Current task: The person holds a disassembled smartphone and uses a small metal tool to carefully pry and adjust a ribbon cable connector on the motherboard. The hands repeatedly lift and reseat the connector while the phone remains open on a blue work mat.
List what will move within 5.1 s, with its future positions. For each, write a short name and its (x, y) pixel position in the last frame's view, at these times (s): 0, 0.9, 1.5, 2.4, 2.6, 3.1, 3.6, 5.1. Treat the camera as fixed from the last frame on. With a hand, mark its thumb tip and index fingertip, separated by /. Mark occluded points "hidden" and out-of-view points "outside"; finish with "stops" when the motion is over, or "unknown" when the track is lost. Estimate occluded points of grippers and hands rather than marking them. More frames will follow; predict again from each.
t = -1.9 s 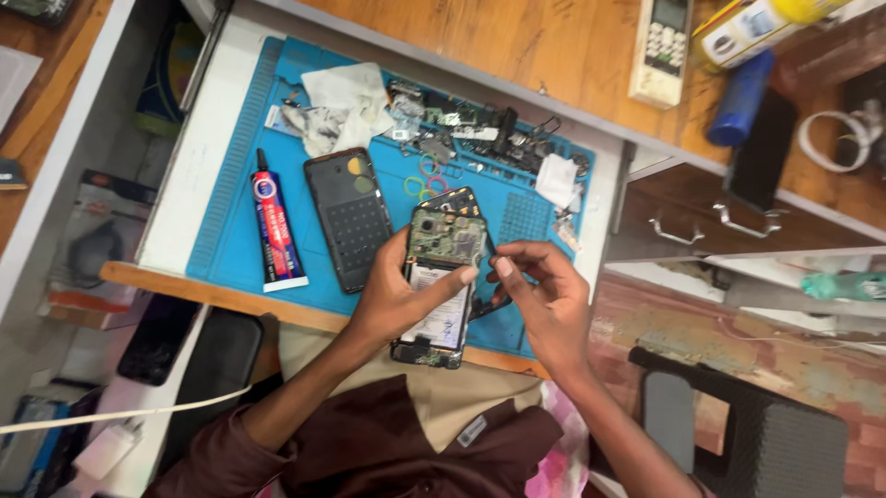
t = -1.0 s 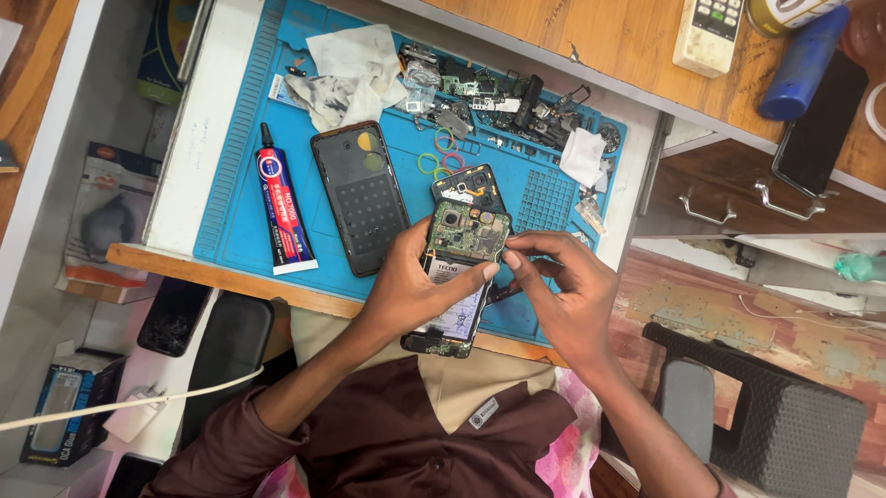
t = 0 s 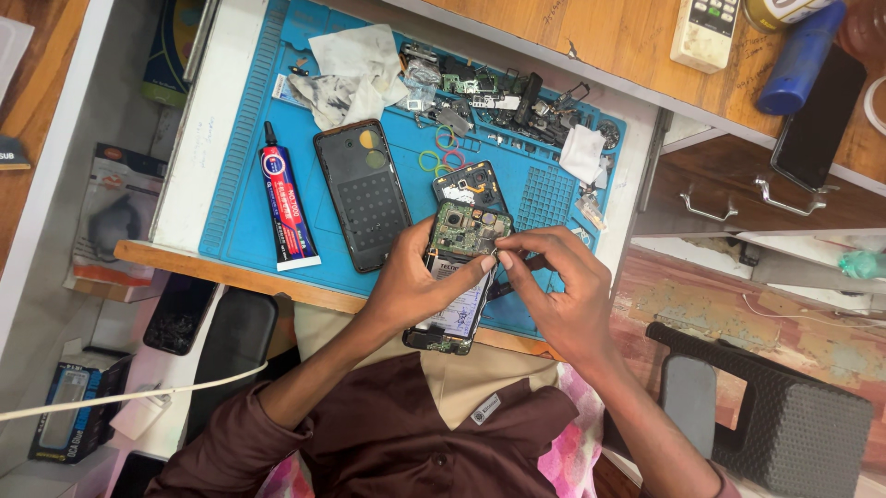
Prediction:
left hand: (491, 263)/(486, 237) (489, 265)/(486, 245) (490, 265)/(482, 230) (491, 258)/(473, 213) (491, 256)/(473, 217) (486, 253)/(478, 220) (484, 248)/(475, 218) (490, 264)/(482, 223)
right hand: (505, 256)/(504, 240) (504, 259)/(505, 244) (506, 254)/(516, 230) (508, 253)/(509, 222) (507, 251)/(504, 218) (501, 261)/(512, 214) (506, 255)/(507, 241) (505, 258)/(501, 239)

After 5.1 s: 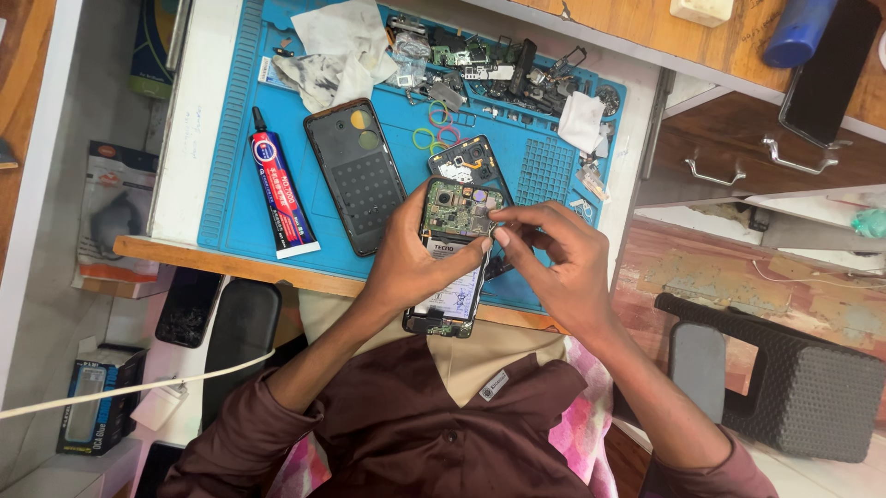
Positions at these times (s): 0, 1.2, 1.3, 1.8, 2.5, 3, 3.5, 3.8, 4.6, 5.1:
left hand: (487, 243)/(477, 201) (484, 244)/(481, 222) (485, 243)/(481, 223) (485, 241)/(479, 221) (488, 245)/(478, 215) stops
right hand: (502, 236)/(497, 217) (500, 234)/(501, 220) (500, 235)/(499, 222) (503, 236)/(510, 210) (510, 234)/(512, 221) (511, 239)/(514, 225) (507, 235)/(511, 215) (502, 235)/(507, 220) stops

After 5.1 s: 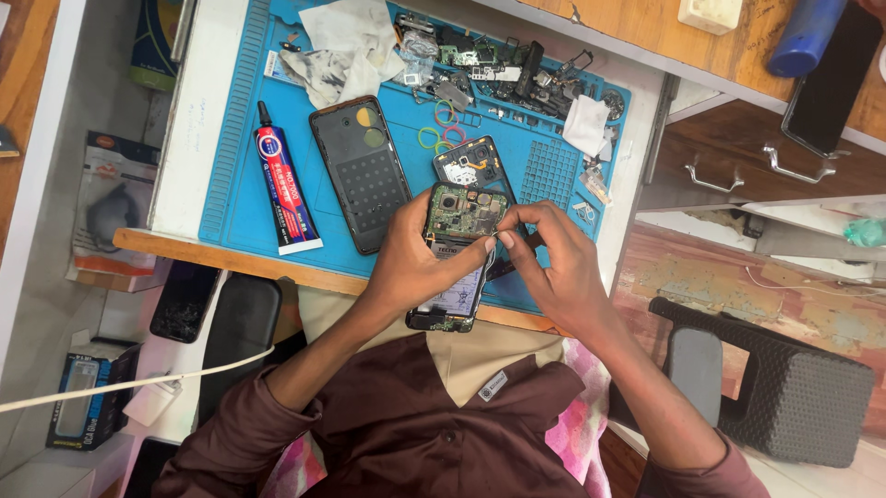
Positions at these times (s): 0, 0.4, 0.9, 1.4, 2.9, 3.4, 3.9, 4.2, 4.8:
right hand: (503, 236)/(509, 223) (501, 237)/(509, 224) (503, 239)/(509, 225) (502, 239)/(509, 225) (502, 238)/(508, 222) (502, 236)/(510, 222) (504, 240)/(519, 210) (508, 239)/(513, 196) (512, 240)/(509, 209)

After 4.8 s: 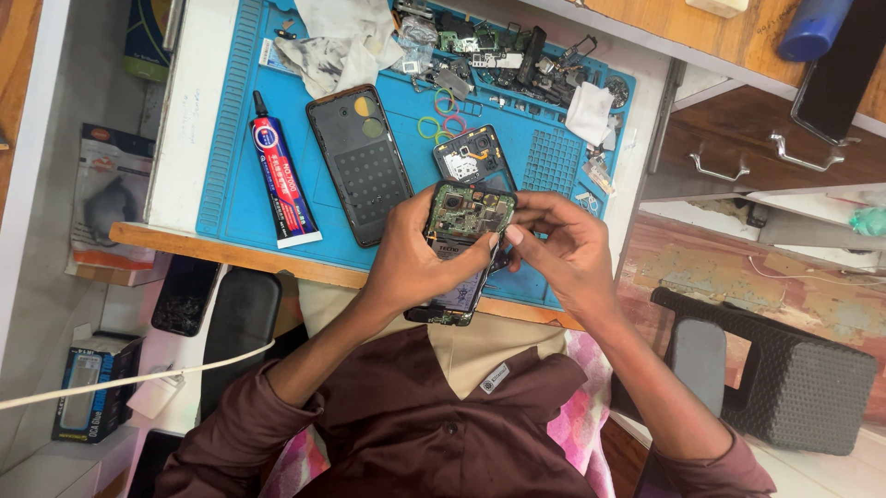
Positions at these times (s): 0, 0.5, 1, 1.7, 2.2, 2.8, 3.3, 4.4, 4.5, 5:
left hand: (493, 239)/(484, 210) (497, 247)/(485, 212) (498, 248)/(486, 214) (499, 248)/(488, 217) stops
right hand: (512, 232)/(509, 201) (516, 236)/(516, 205) (522, 235)/(519, 207) (519, 238)/(520, 207) (515, 238)/(517, 208) (516, 241)/(517, 209) (519, 243)/(516, 217) (518, 242)/(518, 218) (517, 241)/(518, 217) (519, 242)/(516, 211)

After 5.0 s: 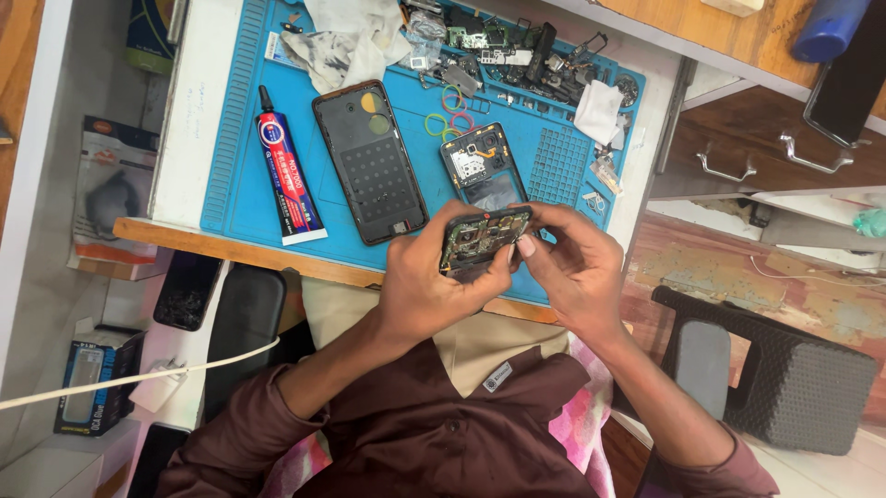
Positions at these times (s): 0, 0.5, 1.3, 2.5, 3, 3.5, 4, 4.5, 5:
opened smartphone with exposed motherboard: (476, 255) (483, 261) (465, 259) (471, 242) (452, 228) (453, 236) (464, 241) stops
left hand: (509, 253)/(486, 223) (511, 262)/(491, 239) (500, 240)/(476, 210) (500, 249)/(454, 145) (475, 204)/(431, 141) (481, 210)/(436, 149) (490, 220)/(446, 161) (490, 224)/(450, 165) (497, 229)/(466, 169)
right hand: (524, 242)/(521, 210) (528, 248)/(525, 220) (528, 244)/(545, 183) (544, 215)/(541, 202) (556, 220)/(545, 218) (544, 224)/(532, 222) (511, 236)/(508, 225) (506, 243)/(507, 228) (515, 233)/(511, 230)

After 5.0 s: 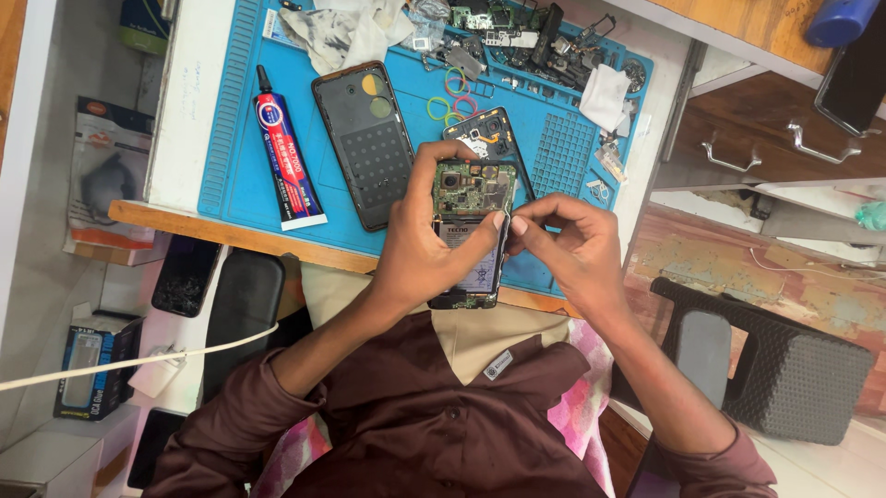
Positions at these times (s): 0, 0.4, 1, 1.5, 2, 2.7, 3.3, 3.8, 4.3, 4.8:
right hand: (518, 223)/(513, 221) (513, 235)/(510, 233) (506, 237)/(504, 226) (504, 242)/(499, 224) stops

